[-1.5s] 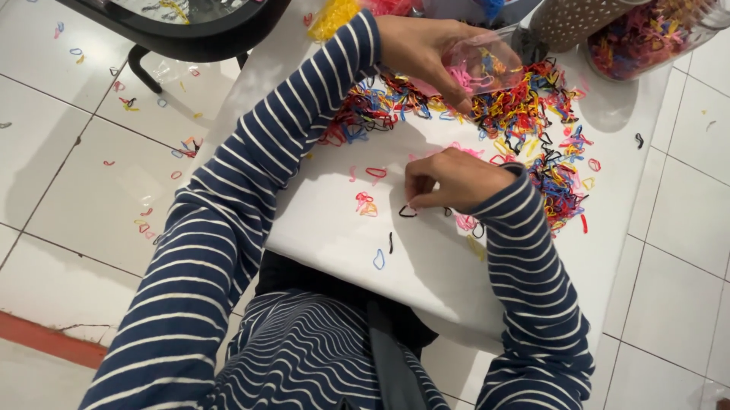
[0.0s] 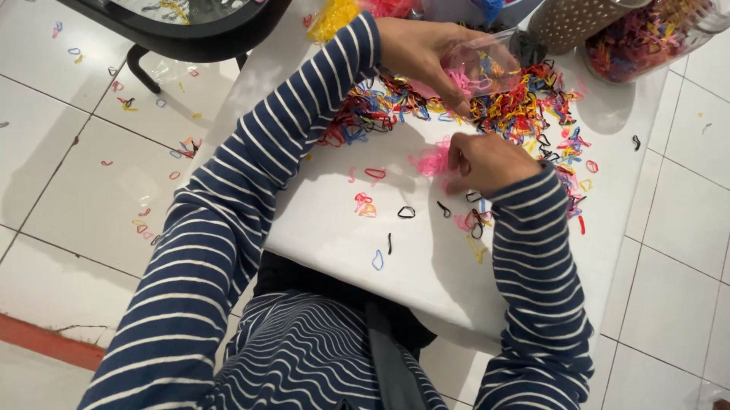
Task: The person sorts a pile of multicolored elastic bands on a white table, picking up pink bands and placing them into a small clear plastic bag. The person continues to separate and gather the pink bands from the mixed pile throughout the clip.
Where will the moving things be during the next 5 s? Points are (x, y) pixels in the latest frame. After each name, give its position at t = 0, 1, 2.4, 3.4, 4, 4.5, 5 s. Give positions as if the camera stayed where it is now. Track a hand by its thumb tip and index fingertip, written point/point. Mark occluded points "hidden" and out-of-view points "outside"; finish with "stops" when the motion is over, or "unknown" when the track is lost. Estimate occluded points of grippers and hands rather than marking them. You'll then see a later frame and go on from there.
small clear plastic bag of pink bands: (477, 68) (477, 69) (467, 69) (480, 96) (473, 79) stops
bunch of pink elastic bands: (435, 163) (448, 161) (452, 149) (488, 93) hidden hidden hidden
small bunch of pink elastic bands: hidden hidden (456, 173) (456, 173) (456, 173) (444, 168) (436, 165)
left hand: (469, 114)/(515, 75) (469, 114)/(514, 74) (461, 110)/(503, 68) (466, 134)/(496, 103) (464, 120)/(507, 88) (462, 117)/(507, 73) (463, 116)/(508, 80)
right hand: (451, 189)/(458, 166) (457, 196)/(468, 185) (459, 149)/(455, 143) (495, 94)/(505, 79) (499, 152)/(500, 141) (451, 178)/(442, 155) (449, 170)/(446, 165)

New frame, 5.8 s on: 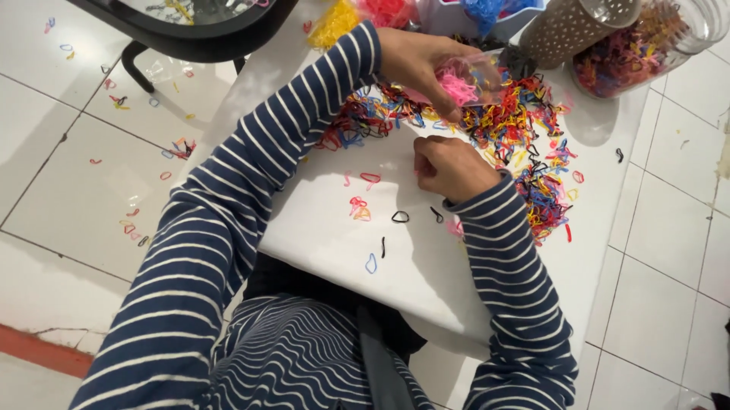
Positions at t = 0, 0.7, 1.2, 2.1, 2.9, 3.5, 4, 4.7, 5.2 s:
small clear plastic bag of pink bands: (465, 82) (470, 96) (473, 100) (459, 107) (414, 70) (410, 77) (434, 47) stops
small bunch of pink elastic bands: (453, 138) (482, 90) hidden hidden hidden hidden hidden hidden hidden
clump of multicolored elastic bands: (362, 120) (362, 120) (362, 120) (362, 120) (362, 120) (362, 120) (403, 128) (453, 137) (473, 138)
left hand: (458, 121)/(502, 83) (460, 133)/(495, 102) (471, 133)/(495, 117) (477, 99)/(499, 92) (440, 43)/(441, 46) (445, 32)/(461, 23) (451, 58)/(473, 53) (443, 124)/(460, 110) (455, 138)/(468, 119)
right hand: (428, 176)/(425, 170) (494, 91)/(490, 84) (489, 104)/(489, 99) (505, 82)/(509, 82) (496, 104)/(496, 100) (429, 131)/(423, 122) (327, 140)/(321, 121) (477, 128)/(466, 117) (506, 111)/(498, 112)

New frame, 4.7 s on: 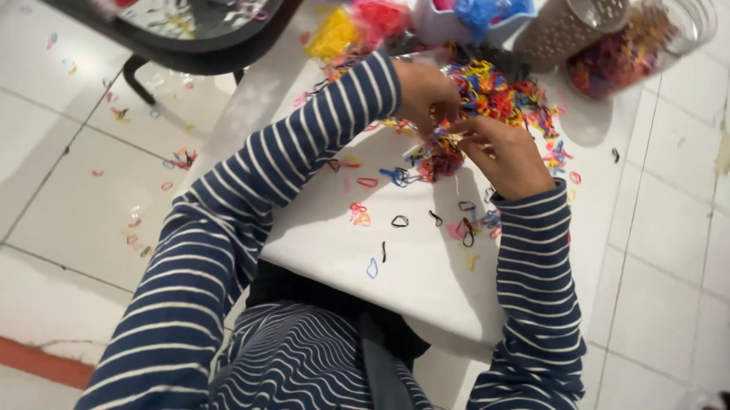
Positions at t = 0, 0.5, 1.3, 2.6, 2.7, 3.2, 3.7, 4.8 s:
clump of multicolored elastic bands: (439, 154) (469, 155) (448, 164) (443, 157) stops
left hand: (431, 140)/(448, 126) (444, 153)/(456, 135) (433, 139)/(445, 129) (449, 143)/(449, 140) (451, 137)/(449, 134) (459, 138)/(455, 135) (449, 139)/(447, 133) (459, 121)/(463, 126)
right hand: (463, 144)/(452, 134) (491, 127)/(483, 128) (474, 152)/(469, 147) (480, 148)/(471, 141) (481, 148)/(473, 142) (466, 154)/(473, 140) (483, 150)/(483, 140) (481, 143)/(486, 142)

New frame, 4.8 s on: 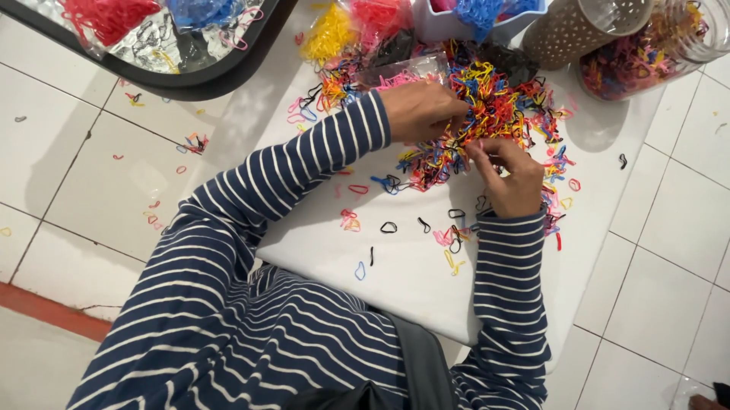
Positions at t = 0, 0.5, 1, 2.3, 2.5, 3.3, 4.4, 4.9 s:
clump of multicolored elastic bands: (432, 162) (432, 162) (432, 162) (432, 162) (432, 162) (432, 162) (446, 155) (441, 134)
left hand: (449, 122)/(454, 127) (454, 137)/(471, 131) (450, 134)/(469, 129) (445, 141)/(445, 139) (443, 130)/(439, 132) (435, 116)/(428, 118) (433, 152)/(434, 151) (429, 102)/(414, 111)
right hand: (469, 149)/(475, 147) (453, 153)/(466, 141) (460, 153)/(468, 143) (454, 155)/(465, 140) (458, 152)/(465, 145) (441, 182)/(439, 183) (446, 177)/(449, 168) (459, 167)/(464, 165)

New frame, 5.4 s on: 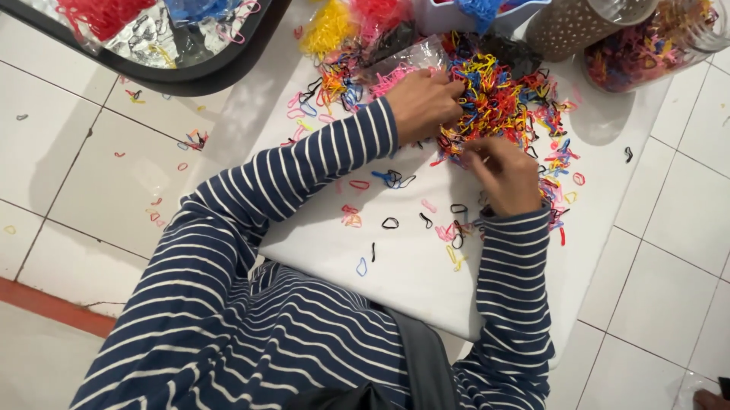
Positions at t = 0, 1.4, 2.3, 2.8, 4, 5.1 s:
left hand: (448, 126)/(446, 120) (437, 113)/(439, 114) (434, 138)/(441, 132) (445, 129)/(446, 124) (452, 122)/(444, 120) (461, 141)/(456, 128)
right hand: (464, 154)/(461, 151) (447, 181)/(442, 175) (446, 151)/(451, 144) (455, 142)/(461, 133) (472, 143)/(473, 138) (470, 135)/(476, 133)

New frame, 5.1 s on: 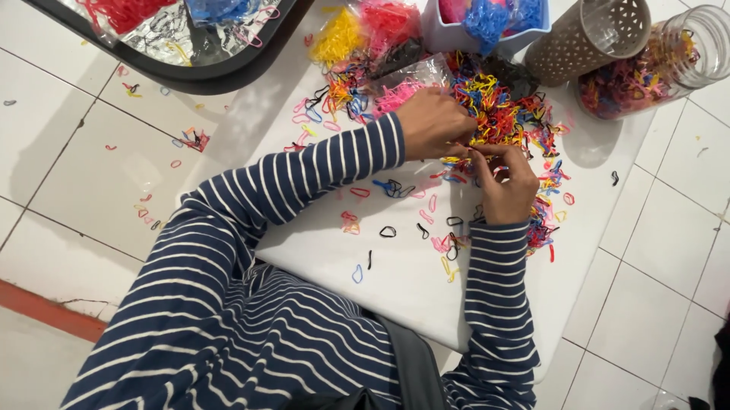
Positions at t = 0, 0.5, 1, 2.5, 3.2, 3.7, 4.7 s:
left hand: (462, 155)/(458, 141) (465, 135)/(462, 130) (468, 135)/(465, 133) (419, 122)/(411, 125) (458, 140)/(457, 129) (444, 137)/(446, 130) (458, 135)/(446, 130)
right hand: (472, 149)/(478, 148) (469, 150)/(484, 140) (469, 150)/(476, 147) (450, 167)/(453, 160) (446, 154)/(455, 148) (493, 149)/(492, 134) (464, 147)/(472, 149)

